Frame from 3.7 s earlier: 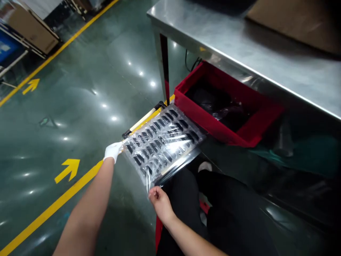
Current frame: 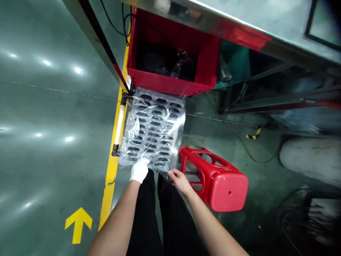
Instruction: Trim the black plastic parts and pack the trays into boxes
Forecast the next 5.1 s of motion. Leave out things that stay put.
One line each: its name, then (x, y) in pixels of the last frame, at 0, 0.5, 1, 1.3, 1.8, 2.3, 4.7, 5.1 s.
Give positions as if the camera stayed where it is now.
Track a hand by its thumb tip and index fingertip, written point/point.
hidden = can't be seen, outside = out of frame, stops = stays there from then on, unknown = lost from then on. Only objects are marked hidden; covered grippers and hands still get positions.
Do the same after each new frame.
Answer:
clear plastic film sheet: (155, 133) (154, 134) (153, 132) (153, 132) (151, 125) (151, 129) (144, 128) (152, 128)
right hand: (167, 171)/(169, 177) (168, 172)/(169, 178) (168, 172)/(168, 177) (167, 172)/(167, 178) (165, 170)/(165, 172) (164, 170)/(163, 171) (151, 83)/(157, 82) (148, 81)/(153, 80)

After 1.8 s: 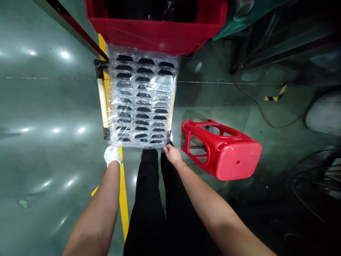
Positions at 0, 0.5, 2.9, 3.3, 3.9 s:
clear plastic film sheet: (143, 101) (143, 105) (128, 104) (137, 102) (142, 103)
left hand: (116, 145)/(116, 146) (129, 147)/(130, 142) (162, 104)/(164, 98) (113, 47)/(103, 44) (115, 48)/(115, 55)
right hand: (165, 148)/(165, 150) (163, 148)/(163, 149) (123, 35)/(133, 32) (118, 32)/(127, 30) (117, 39)/(123, 37)

